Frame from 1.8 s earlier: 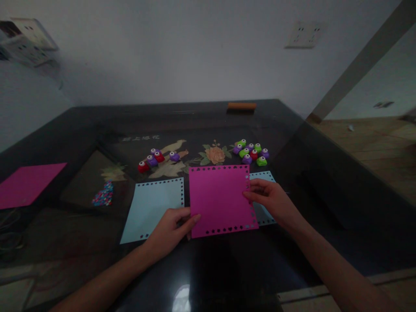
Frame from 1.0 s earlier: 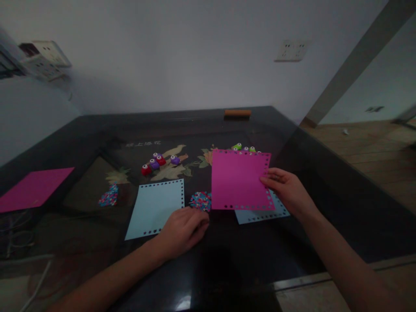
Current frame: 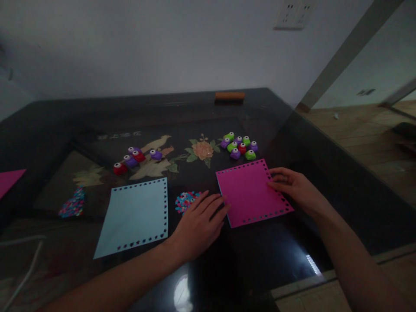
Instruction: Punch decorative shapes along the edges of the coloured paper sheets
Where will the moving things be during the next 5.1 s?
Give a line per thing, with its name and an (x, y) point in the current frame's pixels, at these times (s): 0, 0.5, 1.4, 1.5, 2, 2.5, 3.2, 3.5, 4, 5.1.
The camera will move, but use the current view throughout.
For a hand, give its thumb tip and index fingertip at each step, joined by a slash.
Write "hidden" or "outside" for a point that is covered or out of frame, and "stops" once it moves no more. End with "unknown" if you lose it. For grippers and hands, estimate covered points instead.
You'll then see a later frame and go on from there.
left hand: (221, 220)/(232, 207) (222, 221)/(231, 208) (221, 221)/(231, 208) (221, 221)/(231, 208) (222, 220)/(231, 208) (221, 220)/(231, 209) (160, 188)/(169, 179) (125, 183)/(135, 178) (131, 206)/(133, 181) (131, 208)/(127, 187)
right hand: (266, 183)/(266, 174) (265, 184)/(266, 174) (267, 184)/(268, 174) (267, 184)/(268, 175) (267, 185)/(266, 177) (267, 184)/(267, 178) (270, 178)/(270, 178) (274, 168)/(274, 168) (170, 192)/(169, 183) (159, 197)/(156, 183)

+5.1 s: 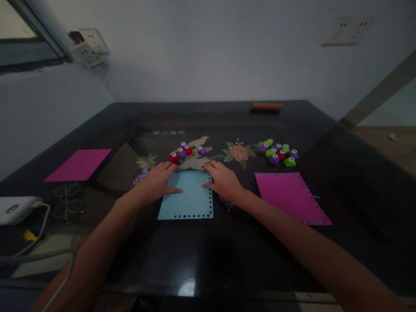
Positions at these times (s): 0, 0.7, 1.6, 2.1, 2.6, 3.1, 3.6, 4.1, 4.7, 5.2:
pale blue punched paper sheet: (187, 193) (184, 186) (200, 161) (210, 163) (247, 168) (253, 168) (255, 165) (255, 164) (263, 158) (265, 158)
purple craft punch: (202, 152) (202, 152) (202, 152) (202, 152) (202, 152) (202, 152) (203, 151) (213, 162) (220, 182) (224, 187)
left hand: (181, 190)/(179, 173) (175, 167)/(172, 167) (185, 172)/(182, 177) (190, 174)/(189, 182) (194, 171)/(195, 177) (207, 149)/(200, 146) (206, 155)/(202, 152) (218, 170)/(216, 158) (222, 184)/(220, 178) (228, 191)/(224, 187)
right hand: (204, 185)/(203, 173) (203, 178)/(202, 168) (213, 160)/(213, 161) (220, 173)/(216, 164) (252, 179)/(249, 175) (255, 180)/(251, 175) (257, 179)/(252, 172) (257, 178)/(253, 172) (262, 174)/(259, 170) (260, 177)/(258, 176)

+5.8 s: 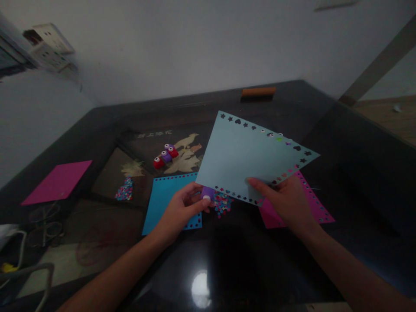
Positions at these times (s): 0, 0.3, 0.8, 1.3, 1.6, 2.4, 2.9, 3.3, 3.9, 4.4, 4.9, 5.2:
pale blue punched paper sheet: (250, 158) (249, 160) (240, 168) (238, 169) stops
right hand: (248, 179)/(247, 180) (247, 180)/(245, 178) (244, 183)/(240, 175) (242, 184)/(238, 177) stops

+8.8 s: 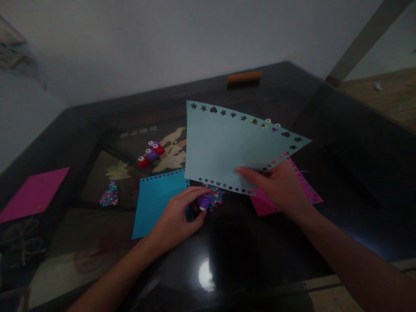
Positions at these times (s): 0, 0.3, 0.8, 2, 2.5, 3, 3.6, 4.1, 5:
pale blue punched paper sheet: (236, 147) (236, 147) (235, 148) (280, 176) (272, 184) (272, 182) (285, 173) (279, 179) (277, 180)
purple craft punch: (205, 202) (201, 199) (195, 189) (207, 171) (229, 125) (231, 125) stops
left hand: (203, 210)/(214, 191) (202, 207)/(209, 188) (196, 189)/(200, 179) (212, 173)/(211, 160) (235, 127)/(234, 124) (236, 124)/(231, 121) (235, 172)/(243, 164) (243, 191)/(248, 175) (250, 201)/(249, 177)
right hand: (239, 168)/(236, 157) (238, 168)/(238, 159) (246, 158)/(240, 164) (298, 168)/(292, 164) (294, 174)/(282, 167) (296, 175)/(285, 165) (303, 166)/(301, 157) (293, 171)/(292, 161) (289, 173)/(289, 163)

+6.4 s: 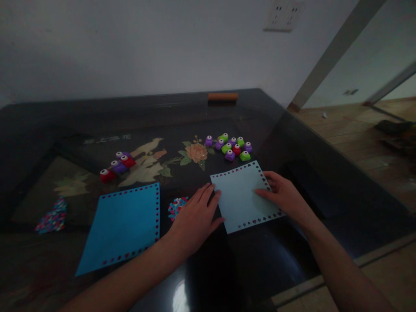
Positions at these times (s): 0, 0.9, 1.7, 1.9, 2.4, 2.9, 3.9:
left hand: (220, 218)/(220, 193) (221, 218)/(219, 192) (176, 196)/(181, 185) (126, 197)/(134, 187) (111, 203)/(120, 193) (117, 223)/(119, 191) (111, 211)/(114, 194)
right hand: (255, 191)/(255, 178) (259, 187)/(256, 180) (263, 182)/(261, 177) (263, 179)/(260, 176) (211, 186)/(208, 183) (147, 209)/(149, 182) (151, 199)/(148, 190)

